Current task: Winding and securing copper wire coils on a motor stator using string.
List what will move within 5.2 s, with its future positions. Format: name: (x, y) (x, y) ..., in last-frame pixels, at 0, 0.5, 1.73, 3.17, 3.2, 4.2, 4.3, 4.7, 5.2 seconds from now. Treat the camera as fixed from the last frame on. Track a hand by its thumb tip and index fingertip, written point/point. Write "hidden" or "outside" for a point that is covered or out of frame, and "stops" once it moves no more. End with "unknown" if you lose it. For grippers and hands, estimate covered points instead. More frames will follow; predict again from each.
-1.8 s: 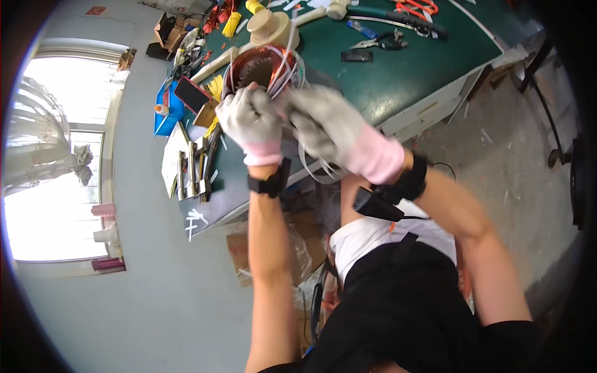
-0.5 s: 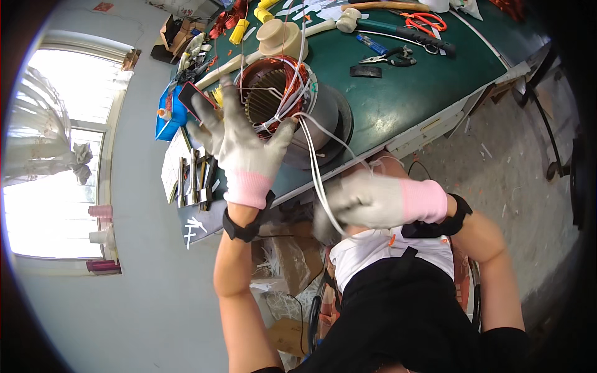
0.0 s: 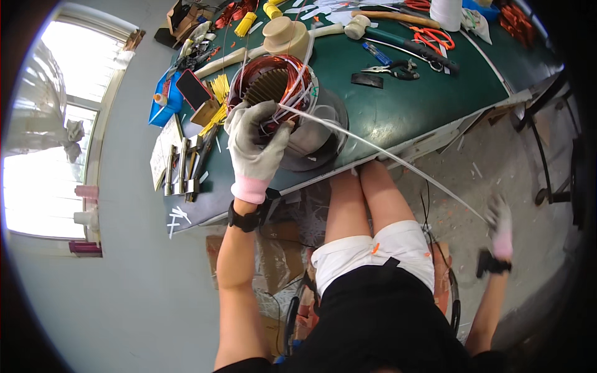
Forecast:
white lacing string: (387, 154) (318, 150) (372, 153) (318, 147) (321, 143) (348, 102) (380, 157) (328, 165) (310, 166)
left hand: (285, 127)/(268, 102) (282, 129)/(276, 117) (282, 123)/(277, 111) (287, 114)/(276, 101) (290, 111)/(279, 102) (279, 114)/(271, 111) (288, 113)/(280, 108) (285, 114)/(279, 95) (282, 116)/(227, 73)
right hand: (495, 206)/(495, 195) (355, 112)/(344, 96) (494, 217)/(499, 204) (315, 63)/(313, 75) (312, 52)/(308, 63) (354, 60)/(341, 70) (405, 92)/(409, 80) (311, 118)/(293, 92) (312, 153)/(295, 147)

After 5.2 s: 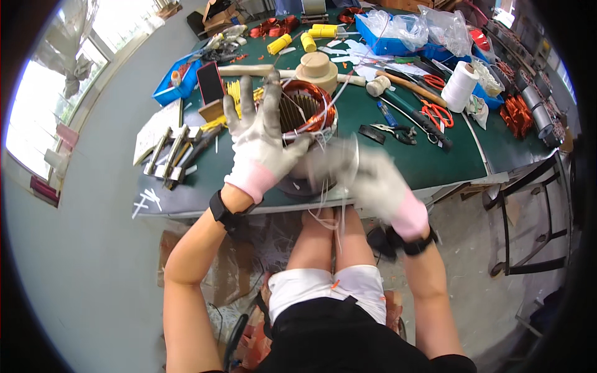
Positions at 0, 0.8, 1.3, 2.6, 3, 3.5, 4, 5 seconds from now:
white lacing string: (326, 191) (311, 184) (387, 171) (349, 165) (367, 189) (386, 198) (357, 197) (371, 220)
left hand: (301, 139)/(277, 79) (295, 138)/(292, 130) (302, 142)/(297, 134) (295, 216)/(294, 216) (316, 195)/(318, 186) (306, 143)/(310, 131) (298, 104)/(303, 104) (304, 164)/(305, 155)
right hand: (334, 180)/(317, 170) (432, 232)/(429, 225) (471, 226)/(468, 221) (390, 215)/(384, 218) (424, 273)/(419, 275) (478, 263)/(475, 254) (461, 238)/(458, 236) (448, 341)/(451, 338)

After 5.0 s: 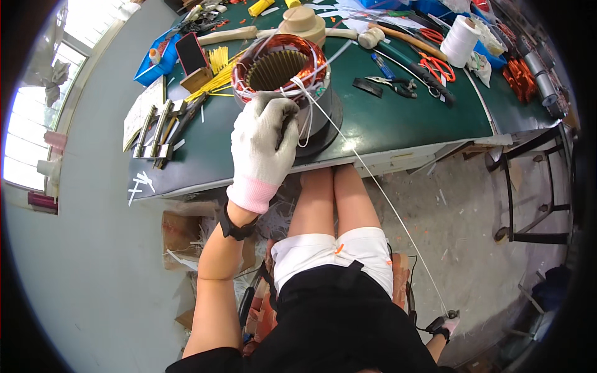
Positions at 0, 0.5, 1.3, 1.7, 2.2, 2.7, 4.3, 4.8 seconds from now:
white lacing string: (373, 179) (352, 165) (411, 168) (402, 168) (409, 215) (408, 219) (396, 217) (348, 152)
left hand: (292, 122)/(292, 112) (368, 206)/(368, 200) (310, 216)/(329, 200) (359, 183)/(370, 174) (384, 225)/(382, 219) (391, 222)/(391, 218) (363, 210)/(366, 197) (293, 86)/(291, 78)
right hand: (456, 306)/(459, 303) (470, 248)/(473, 245) (437, 165)/(433, 164) (486, 163)/(480, 158) (531, 186)/(529, 177) (546, 207)/(543, 191) (554, 272)/(559, 262) (396, 136)/(401, 126)

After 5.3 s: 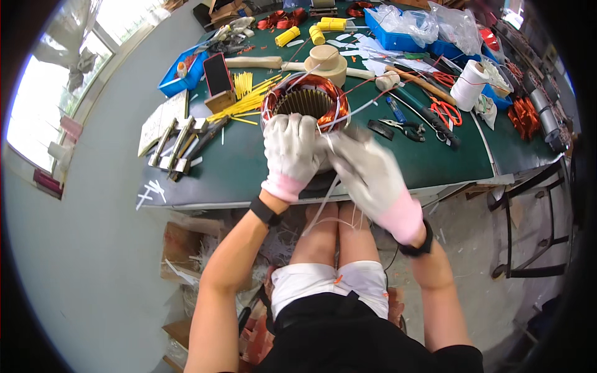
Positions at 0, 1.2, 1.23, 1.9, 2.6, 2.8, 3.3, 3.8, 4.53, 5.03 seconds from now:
white lacing string: (325, 200) (358, 177) (358, 179) (359, 189) (359, 183) (376, 155) (342, 195) (337, 184) (335, 181) (340, 177)
left hand: (313, 138)/(312, 120) (323, 134)/(315, 130) (324, 134)/(316, 130) (316, 135)/(313, 128) (310, 136)/(304, 124) (312, 135)/(305, 126) (316, 140)/(307, 130) (317, 140)/(309, 129) (317, 141)/(311, 129) (326, 142)/(319, 130)
right hand: (330, 161)/(317, 150) (342, 125)/(340, 130) (345, 127)/(342, 132) (342, 108)/(346, 125) (349, 89)/(348, 115) (385, 112)/(381, 135) (304, 85)/(306, 78) (321, 84)/(316, 63) (317, 104)/(320, 97) (313, 83)/(315, 72)

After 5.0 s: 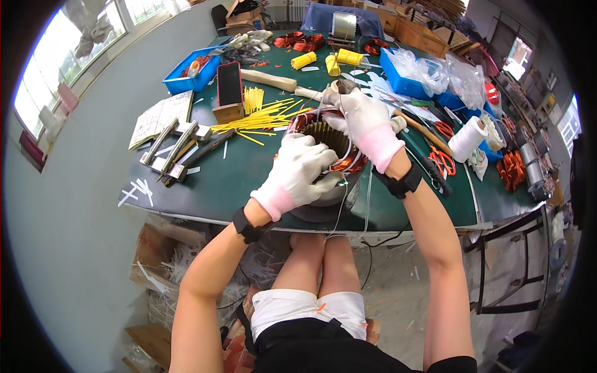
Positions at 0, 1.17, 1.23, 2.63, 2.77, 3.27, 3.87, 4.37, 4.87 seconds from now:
white lacing string: (340, 213) (339, 219) (340, 219) (356, 208) (357, 207) (361, 201) (371, 200) (369, 189) (343, 209)
left hand: (335, 178)/(330, 166) (343, 176)/(334, 165) (343, 176)/(335, 165) (328, 176)/(347, 154) (328, 177)/(346, 158) (330, 172)/(334, 143) (326, 176)/(336, 158) (330, 177)/(339, 161) (322, 170)/(331, 151)
right hand: (329, 117)/(332, 106) (328, 106)/(329, 102) (329, 110)/(332, 107) (355, 82)/(349, 84) (350, 79)/(346, 85) (333, 113)/(333, 101) (336, 121)/(343, 110) (373, 77)/(373, 79) (353, 205)/(360, 193)

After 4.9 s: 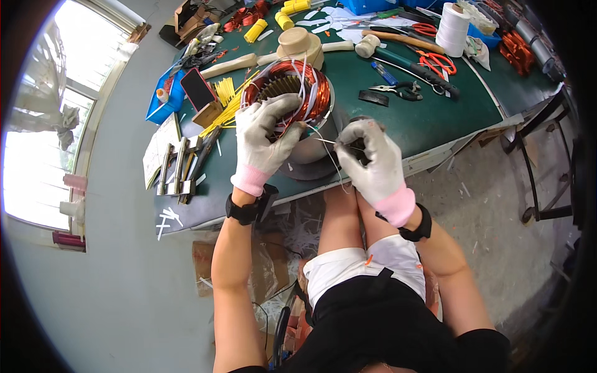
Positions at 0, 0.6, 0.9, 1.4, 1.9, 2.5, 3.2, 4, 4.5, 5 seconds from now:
white lacing string: (334, 159) (311, 137) (325, 133) (332, 162) (371, 139) (391, 184) (367, 177) (333, 183) (326, 167) (325, 146)
left hand: (299, 128)/(296, 106) (295, 127)/(297, 104) (304, 131)/(293, 104) (315, 123)/(248, 75) (311, 130)/(297, 92) (296, 137)/(288, 103) (303, 133)/(286, 105) (299, 132)/(295, 124) (296, 134)/(288, 131) (294, 132)/(287, 131)
right hand: (344, 150)/(345, 135) (314, 140)/(301, 114) (328, 150)/(320, 128) (276, 83)/(271, 73) (388, 134)/(372, 117) (465, 222)/(467, 220) (310, 102)/(310, 95) (313, 89)/(301, 80) (338, 145)/(340, 134) (338, 160)/(319, 170)

